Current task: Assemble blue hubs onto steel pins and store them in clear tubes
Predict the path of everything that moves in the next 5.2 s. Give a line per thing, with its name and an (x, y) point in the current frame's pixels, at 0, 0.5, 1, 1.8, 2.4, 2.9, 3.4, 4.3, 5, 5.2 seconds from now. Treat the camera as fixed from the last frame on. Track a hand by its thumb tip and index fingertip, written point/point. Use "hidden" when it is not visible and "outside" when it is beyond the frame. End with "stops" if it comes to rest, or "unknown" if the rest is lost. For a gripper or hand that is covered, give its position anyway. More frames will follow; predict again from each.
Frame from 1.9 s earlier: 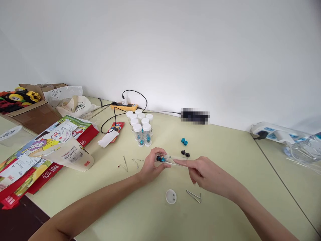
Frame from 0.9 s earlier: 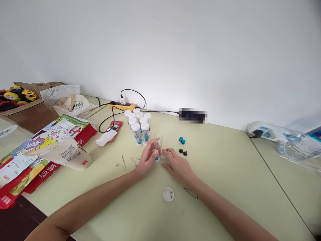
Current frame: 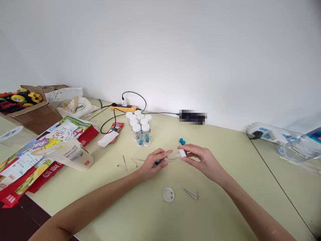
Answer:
clear tube with blue hub inside: (169, 157) (169, 159) (168, 161) (153, 132) (152, 134) (150, 132) stops
white tube cap: (183, 153) (181, 155) (179, 157) (154, 122) (151, 123) stops
blue hub: (184, 143) (184, 143) (184, 143) (184, 143) (184, 143) (184, 143) (184, 143) (181, 151) (185, 165) (180, 169)
blue hub: (181, 141) (181, 141) (181, 141) (181, 141) (181, 141) (181, 141) (181, 141) (178, 149) (185, 162) (180, 164)
black round base with stem: (181, 152) (181, 152) (181, 152) (181, 152) (181, 152) (181, 152) (181, 152) hidden (188, 170) (188, 168)
black round base with stem: (185, 154) (185, 154) (185, 154) (185, 154) (185, 154) (185, 154) (185, 154) hidden (191, 175) (191, 174)
bent steel pin: (137, 160) (137, 160) (137, 160) (137, 160) (137, 160) (137, 160) (137, 160) (146, 162) (173, 159) (176, 158)
left hand: (167, 163)/(173, 150) (167, 164)/(173, 152) (169, 167)/(174, 154) (161, 127)/(158, 119) (153, 129)/(156, 121) (173, 156)/(177, 132) (171, 186)/(174, 162) (146, 185)/(146, 163) (170, 170)/(172, 153) (171, 178)/(175, 160)
right hand: (184, 156)/(178, 149) (184, 158)/(175, 151) (182, 160)/(174, 152) (230, 144)/(225, 133) (248, 145)/(241, 134) (243, 149)/(238, 135) (224, 150)/(221, 132) (177, 156)/(172, 148) (193, 162)/(188, 153) (194, 161)/(188, 157)

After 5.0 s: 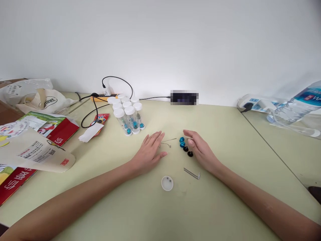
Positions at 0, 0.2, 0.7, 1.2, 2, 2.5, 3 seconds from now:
blue hub: (183, 145) (178, 150) (178, 150) (178, 150) (188, 155) (191, 162) (191, 162)
bent steel pin: (169, 141) (172, 139) (173, 148) (175, 150) (185, 156) (188, 145) (204, 159)
left hand: (166, 153)/(167, 134) (169, 161)/(171, 142) (169, 163)/(175, 153) (163, 153)/(167, 146) (169, 163)/(172, 148) (169, 164)/(172, 148) (168, 163)/(174, 146)
right hand: (190, 140)/(184, 132) (191, 139)/(184, 136) (188, 145)/(181, 143) (183, 160)/(179, 162) (184, 168)/(184, 173) (191, 148)/(191, 149) (209, 152)/(213, 152)

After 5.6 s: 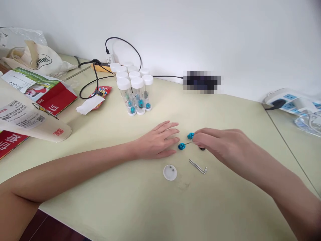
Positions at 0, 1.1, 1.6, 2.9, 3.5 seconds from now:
white lid holding small screws: (170, 173) (170, 173) (170, 173) (169, 168) (172, 165)
blue hub: (182, 146) (172, 144) stops
bent steel pin: (189, 143) (178, 137) stops
bent steel pin: hidden (164, 140) (165, 137) (162, 133) (162, 133)
steel hex key: (197, 167) (197, 167) (194, 166) (175, 168) (175, 165)
left hand: (175, 152)/(180, 143) (163, 139)/(164, 131) (163, 133)/(163, 131) (170, 173)/(177, 165) (174, 177)/(179, 163)

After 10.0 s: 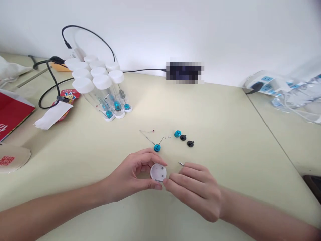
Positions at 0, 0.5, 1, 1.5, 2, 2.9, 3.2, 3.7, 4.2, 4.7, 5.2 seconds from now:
white lid holding small screws: (159, 173) (155, 166) (156, 166) (158, 167) (157, 165) (158, 169) (159, 170) (158, 170) (155, 163) (156, 171) (156, 171)
steel hex key: (160, 181) (165, 176) (166, 176) (167, 176) (168, 176) (165, 169) (166, 171) (165, 171) (164, 163) (179, 156) (178, 156)
left hand: (165, 188)/(168, 169) (163, 180)/(161, 162) (163, 180)/(163, 161) (163, 180)/(165, 162) (162, 180)/(164, 160) (159, 183)/(163, 158) (159, 183)/(164, 160) (159, 182)/(163, 160) (158, 177)/(158, 155) (162, 190)/(162, 162) (160, 153)/(162, 147)
right hand: (178, 190)/(165, 186) (174, 184)/(176, 188) (179, 180)/(172, 182) (177, 178)/(175, 183) (177, 178)/(175, 185) (179, 172)/(171, 175) (178, 173)/(170, 176) (177, 171)/(171, 175) (177, 162)/(171, 165) (186, 156)/(185, 158) (187, 158)/(187, 161)

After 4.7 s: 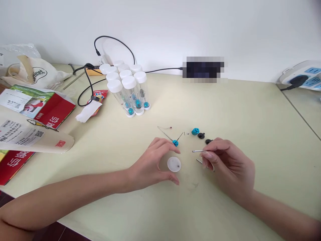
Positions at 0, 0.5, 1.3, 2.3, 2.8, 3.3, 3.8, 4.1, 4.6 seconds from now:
blue hub: (176, 143) (175, 143) (174, 149) (174, 151) (175, 152) (172, 154) (173, 158) (172, 155) (168, 147)
bent steel pin: (181, 135) (180, 134) (181, 134) (180, 135) (180, 137) (177, 141) (177, 145) (176, 146) (166, 149)
steel hex key: (199, 151) (198, 152) (192, 152) (187, 156) (188, 157) (186, 160) (187, 167) (184, 162) (186, 156)
left hand: (181, 182)/(181, 156) (178, 149)/(180, 143) (178, 158)/(176, 148) (179, 163)/(173, 150) (179, 162)/(172, 152) (179, 166)/(170, 157) (180, 170)/(182, 161) (178, 163)/(182, 160) (176, 153)/(178, 158)
right hand: (206, 153)/(205, 154) (207, 154)/(207, 156) (201, 157)/(202, 160) (198, 161)/(197, 165) (200, 162)/(195, 166) (199, 166)/(193, 170) (212, 191)/(191, 184) (194, 170)/(190, 176) (193, 169)/(186, 157)

